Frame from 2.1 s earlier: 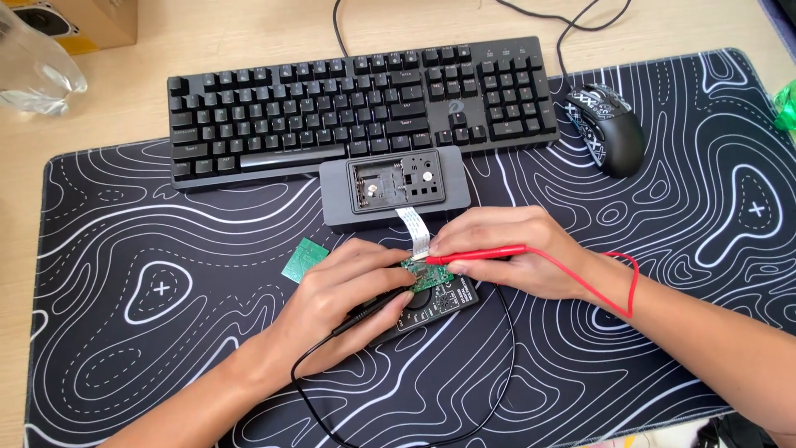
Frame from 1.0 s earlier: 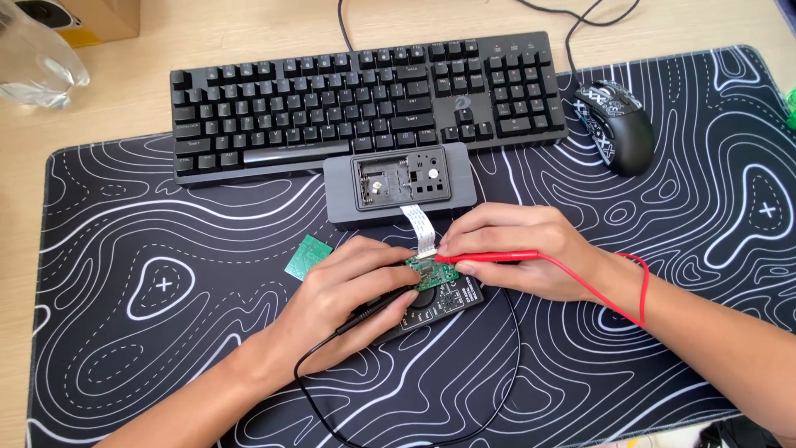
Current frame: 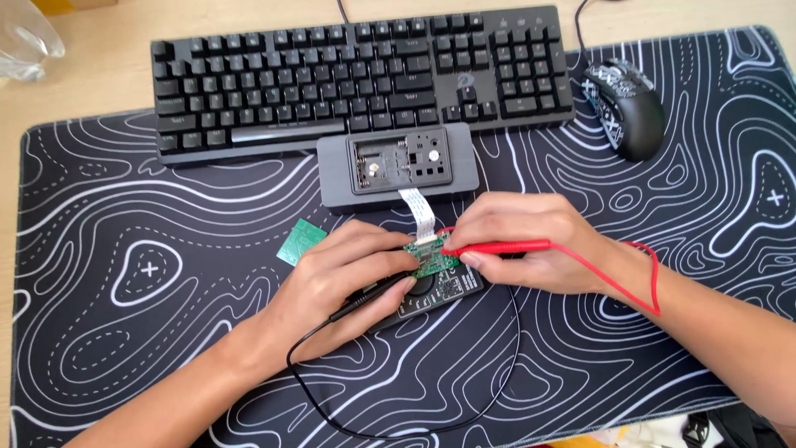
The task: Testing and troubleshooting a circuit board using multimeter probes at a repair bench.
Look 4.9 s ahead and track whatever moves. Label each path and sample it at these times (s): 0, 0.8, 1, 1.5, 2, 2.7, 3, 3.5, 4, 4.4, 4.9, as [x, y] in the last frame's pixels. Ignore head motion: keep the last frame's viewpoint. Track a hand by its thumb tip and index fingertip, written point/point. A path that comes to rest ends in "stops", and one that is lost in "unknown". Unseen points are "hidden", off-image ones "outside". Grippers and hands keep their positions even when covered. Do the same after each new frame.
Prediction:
red multimeter probe: [500, 248] [506, 246] [508, 245] [516, 237] [539, 249] [493, 282] [497, 277] [512, 277] [520, 259] [521, 237] [506, 213]
black multimeter probe: [368, 295] [368, 298] [368, 297] [368, 299] [368, 295] [384, 288] [384, 285] [374, 294] stops
left hand: [409, 286]/[417, 265] [409, 287]/[417, 266] [409, 286]/[417, 265] [409, 288]/[418, 267] [411, 278]/[414, 259] [423, 271]/[422, 251] [426, 269]/[420, 249] [419, 280]/[420, 262] stops
right hand: [462, 259]/[447, 246] [466, 254]/[453, 247] [467, 251]/[456, 247] [474, 241]/[464, 238] [487, 242]/[478, 243] [461, 276]/[470, 266] [468, 272]/[477, 270] [487, 276]/[470, 265] [479, 255]/[469, 243] [480, 243]/[469, 233] [470, 228]/[459, 232]

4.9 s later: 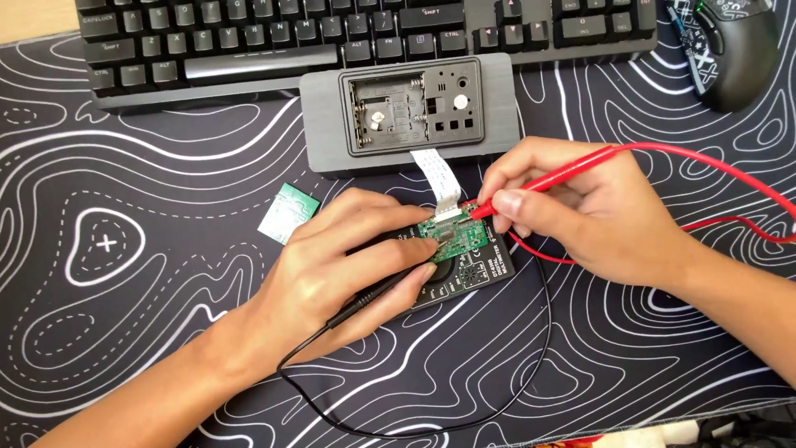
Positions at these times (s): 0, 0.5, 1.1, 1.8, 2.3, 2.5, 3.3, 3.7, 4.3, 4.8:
red multimeter probe: [547, 182] [553, 174] [559, 193] [560, 199] [558, 192] [559, 192] [561, 193] [556, 200] [541, 169] [544, 170]
right hand: [498, 199]/[482, 202] [504, 196]/[488, 196] [506, 215]/[490, 207] [508, 217]/[495, 212] [509, 209]/[495, 206] [508, 210]/[494, 209] [513, 206]/[497, 206] [507, 216]/[491, 214] [498, 201]/[510, 192] [504, 205]/[508, 202]

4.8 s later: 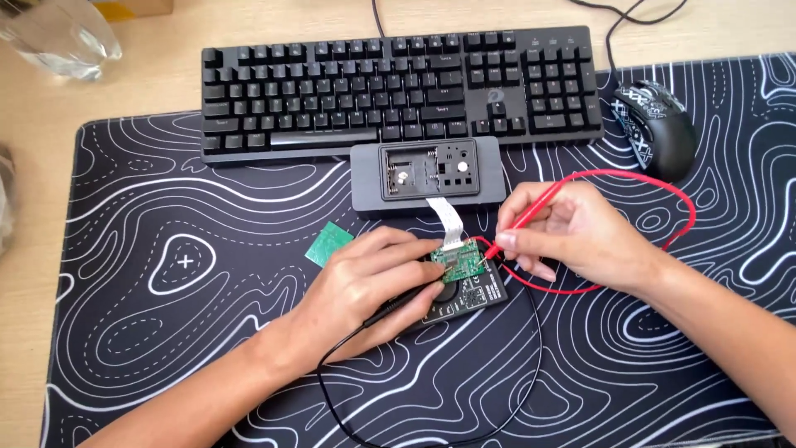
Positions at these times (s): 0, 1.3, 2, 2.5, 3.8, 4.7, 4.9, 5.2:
red multimeter probe: [525, 218] [525, 227] [527, 222] [525, 217] [525, 228] [532, 253] [523, 256] [517, 254]
right hand: [496, 244]/[499, 242] [494, 253]/[498, 249] [495, 245]/[499, 242] [496, 239]/[499, 242] [494, 250]/[488, 241] [494, 261]/[489, 253] [485, 264]/[478, 253] [481, 261]/[468, 249]

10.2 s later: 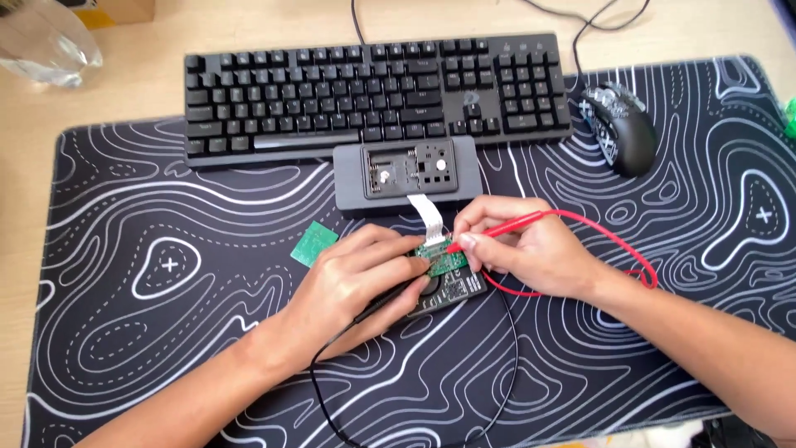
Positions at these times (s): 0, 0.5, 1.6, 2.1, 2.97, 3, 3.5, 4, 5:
black multimeter probe: [386, 297] [387, 296] [381, 291] [384, 291] [382, 288] [381, 289] [373, 283] [366, 277] [383, 286]
left hand: [427, 285]/[426, 270] [426, 284]/[426, 269] [421, 284]/[423, 266] [424, 283]/[425, 265] [419, 283]/[423, 265] [418, 283]/[421, 265] [414, 283]/[422, 269] [410, 281]/[420, 267] [419, 275]/[426, 268]

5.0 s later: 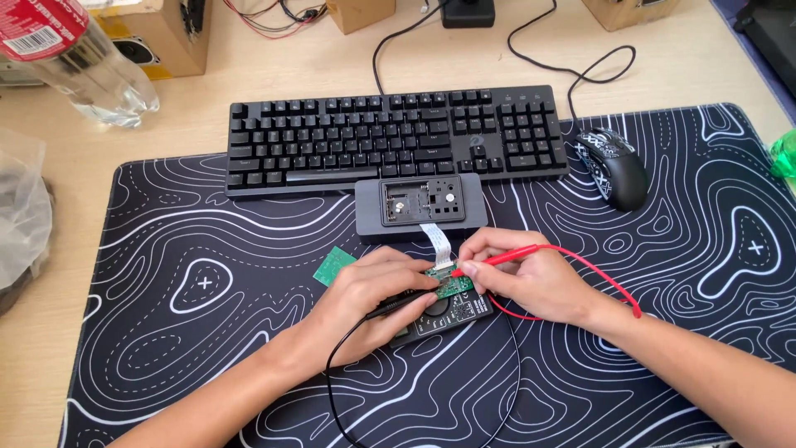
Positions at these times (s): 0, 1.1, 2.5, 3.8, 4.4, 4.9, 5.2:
black multimeter probe: [397, 305] [391, 308] [393, 320] stops

